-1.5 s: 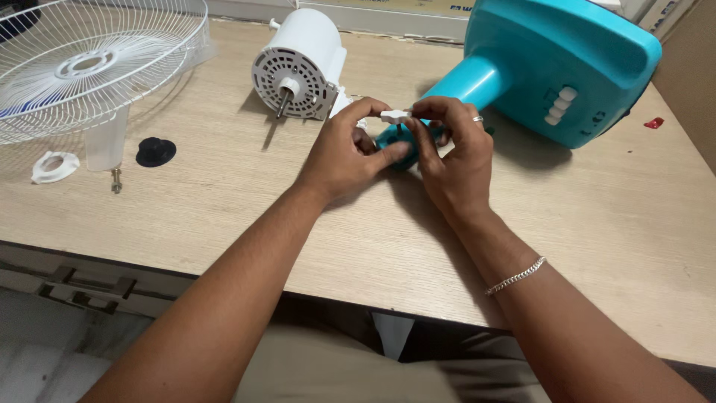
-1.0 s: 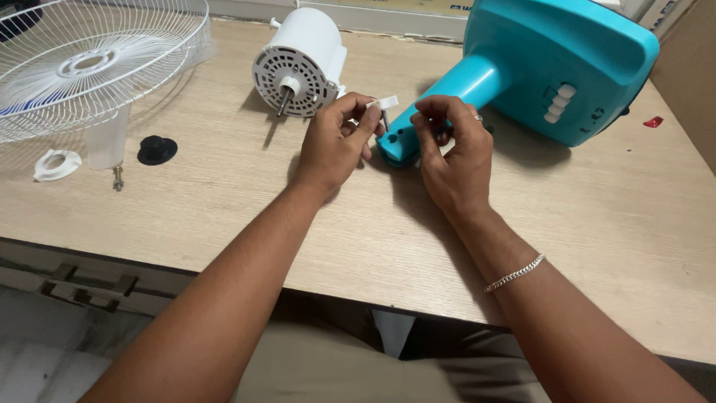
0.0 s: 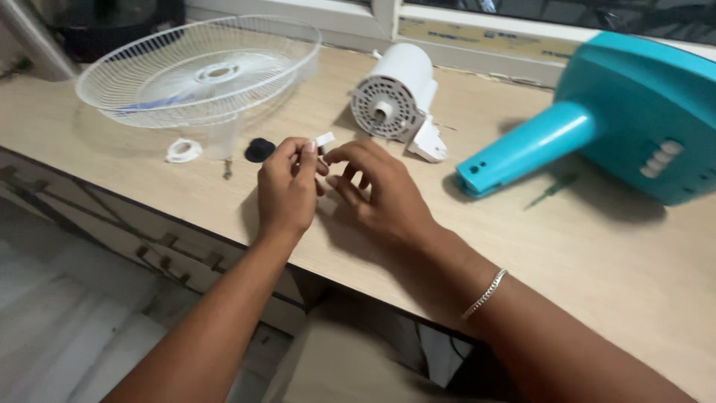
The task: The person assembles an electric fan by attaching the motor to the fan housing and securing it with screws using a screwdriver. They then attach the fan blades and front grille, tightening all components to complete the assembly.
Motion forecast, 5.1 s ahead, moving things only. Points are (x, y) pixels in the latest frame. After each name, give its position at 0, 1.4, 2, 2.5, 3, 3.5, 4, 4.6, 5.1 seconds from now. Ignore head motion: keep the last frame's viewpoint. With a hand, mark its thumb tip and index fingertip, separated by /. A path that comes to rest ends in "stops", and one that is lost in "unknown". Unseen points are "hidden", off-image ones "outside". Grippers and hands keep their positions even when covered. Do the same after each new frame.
teal fan base with neck: (615, 125) (615, 125) (636, 116) (630, 114) (647, 130) (669, 138) (668, 117) (673, 108) (673, 92)
bolt with white knob: (323, 142) (269, 126) stops
left hand: (312, 144)/(321, 155) (315, 160)/(306, 162) (509, 190)/(471, 139) (506, 180)/(472, 146) (510, 186)/(484, 147) (494, 181)/(483, 140) (480, 169)/(478, 115) (502, 184)/(500, 122) (484, 162)/(474, 127)
right hand: (334, 184)/(329, 162) (336, 178)/(329, 182) (569, 141)/(561, 142) (553, 167)/(559, 163) (583, 144)/(565, 171) (593, 133)/(578, 160) (616, 98)/(585, 125) (622, 106)/(599, 125) (634, 79)/(619, 88)

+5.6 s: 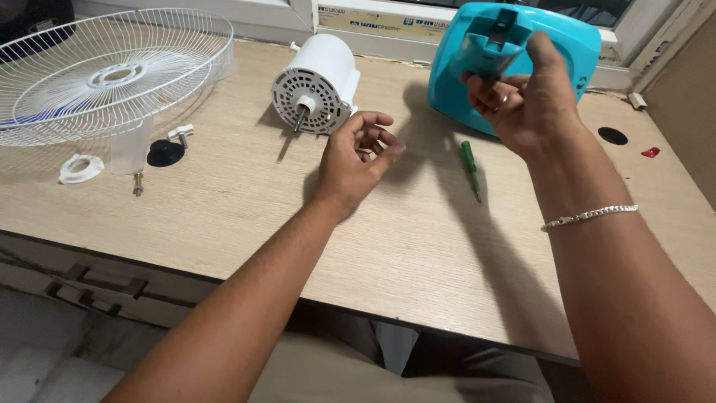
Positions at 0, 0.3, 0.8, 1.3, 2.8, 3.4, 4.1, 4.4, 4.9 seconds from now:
teal fan base with neck: (509, 62) (497, 58) (472, 69) (478, 74) (479, 66) stops
green screwdriver: (471, 169) (471, 169) (471, 169) hidden (492, 135) (485, 121) (487, 111) (492, 127) (479, 132)
left hand: (404, 150)/(391, 125) (405, 144)/(395, 117) (417, 170)/(398, 108) (411, 179)/(401, 119) (466, 141)/(444, 89) (465, 154)/(443, 101) (462, 152)/(443, 100) (463, 159)/(447, 108) (453, 148)/(443, 107)
right hand: (533, 34)/(487, 66) (499, 39)/(468, 65) (432, 98)/(429, 112) (450, 162)/(461, 155) (465, 129)/(493, 119) (460, 113)/(476, 104) (462, 103)/(475, 110) (465, 117)/(476, 125) (449, 128)/(467, 132)

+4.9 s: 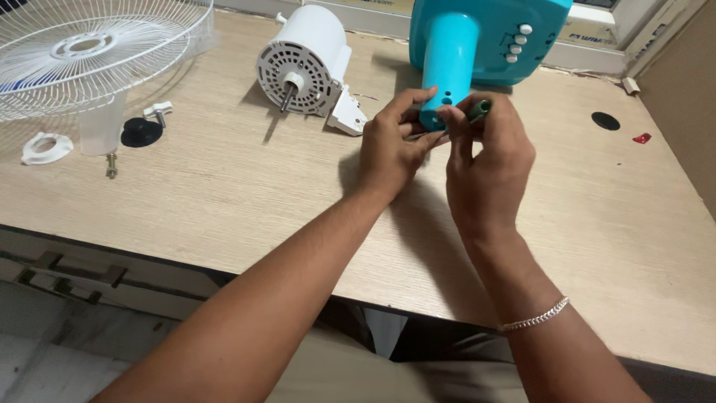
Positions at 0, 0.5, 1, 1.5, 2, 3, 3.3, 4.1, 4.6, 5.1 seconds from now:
green screwdriver: (475, 112) (484, 119) (471, 128) (472, 120) (466, 124) (478, 106) (471, 115) (480, 91) (468, 104) (482, 95)
right hand: (444, 107)/(462, 113) (462, 111)/(470, 107) (443, 124)/(456, 114) (444, 117)/(456, 111) (438, 121)/(451, 113) (449, 108)/(463, 107) (441, 112)/(454, 104) (450, 88)/(463, 100) (443, 103)/(455, 96) (454, 87)/(466, 102)

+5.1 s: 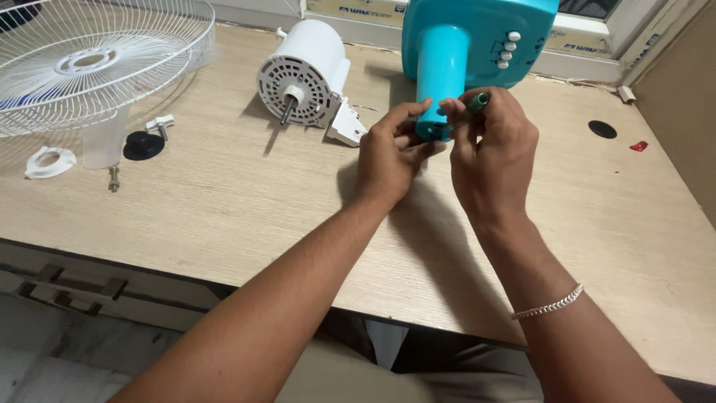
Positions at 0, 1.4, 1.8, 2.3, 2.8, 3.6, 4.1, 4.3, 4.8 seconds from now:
teal fan base with neck: (467, 49) (471, 52) (467, 64) (469, 63) (473, 61) (481, 62) (470, 61) (480, 72) (517, 88)
green screwdriver: (477, 104) (477, 184) (480, 183) (497, 179) (497, 162) (499, 165) (558, 179) (586, 161) (581, 159)
left hand: (441, 145)/(429, 102) (441, 131)/(421, 116) (419, 159)/(390, 134) (435, 173)/(389, 136) (424, 161)/(390, 127) (413, 154)/(384, 119) (376, 113)/(358, 95) (372, 119)/(361, 100) (406, 111)/(368, 95)
right hand: (449, 97)/(461, 111) (504, 131)/(475, 160) (503, 129)/(486, 174) (529, 130)/(477, 161) (522, 127)/(467, 152) (521, 128)/(478, 159) (561, 147)/(540, 145) (598, 125)/(570, 134) (566, 116)/(559, 131)

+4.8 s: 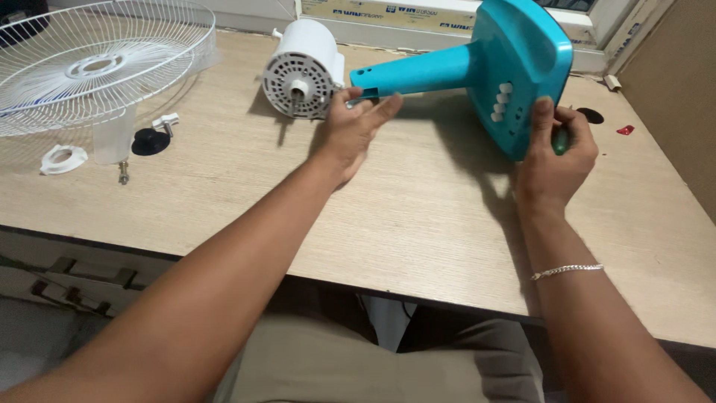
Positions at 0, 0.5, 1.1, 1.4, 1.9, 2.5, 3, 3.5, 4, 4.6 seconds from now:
teal fan base with neck: (498, 76) (463, 83) (431, 87) (416, 79) (422, 79) (424, 82) (430, 86) (420, 122) (426, 155) (422, 171)
green screwdriver: (560, 140) (507, 143) (495, 137) (512, 141) (489, 150) (487, 151) (479, 148) (458, 194) (463, 221) (458, 250)
left hand: (394, 101)/(360, 90) (425, 112)/(412, 90) (404, 104)/(400, 91) (378, 83)/(369, 75) (382, 85)/(375, 89) (373, 77)/(376, 88) (355, 76)/(364, 83) (362, 130)/(369, 133) (370, 162)/(373, 163) (363, 178)/(368, 195)
right hand: (543, 99)/(540, 116) (464, 122)/(480, 125) (483, 113)/(477, 107) (504, 114)/(487, 116) (482, 119)/(461, 139) (478, 117)/(458, 146) (468, 131)/(452, 133) (451, 172)/(429, 183) (462, 197)/(439, 209) (455, 232)/(435, 237)

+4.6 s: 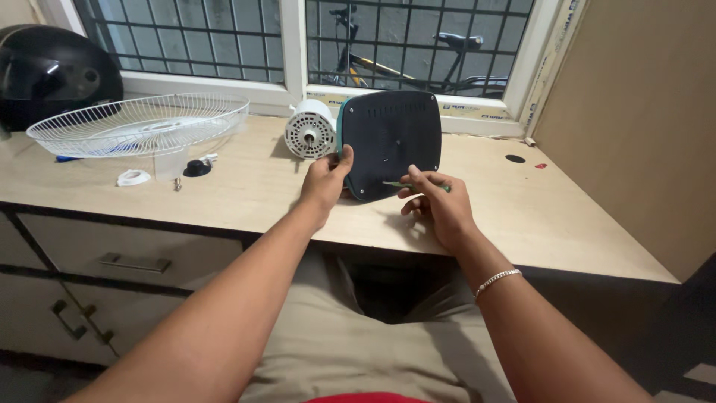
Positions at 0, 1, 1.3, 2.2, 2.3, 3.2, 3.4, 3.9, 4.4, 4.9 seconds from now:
teal fan base with neck: (390, 143) (394, 147) (395, 144) (397, 114) stops
green screwdriver: (418, 186) (407, 204) (396, 204) (387, 178) (385, 179) (386, 177) (385, 176) (384, 175) (392, 181) (382, 176)
left hand: (350, 147)/(355, 168) (356, 155)/(360, 170) (369, 166)/(362, 163) (367, 140)/(366, 138) (368, 139)/(367, 138) (368, 139)/(367, 138) (368, 141)/(366, 140) (369, 143)/(361, 145) (368, 142)/(362, 144) (364, 134)/(364, 138)
right hand: (413, 169)/(403, 183) (392, 205)/(389, 197) (393, 205)/(392, 196) (389, 173)/(390, 183) (386, 174)/(388, 182) (386, 175)/(390, 177) (385, 173)/(390, 174) (384, 174)/(390, 175) (380, 182)/(384, 175) (379, 175)/(386, 179)

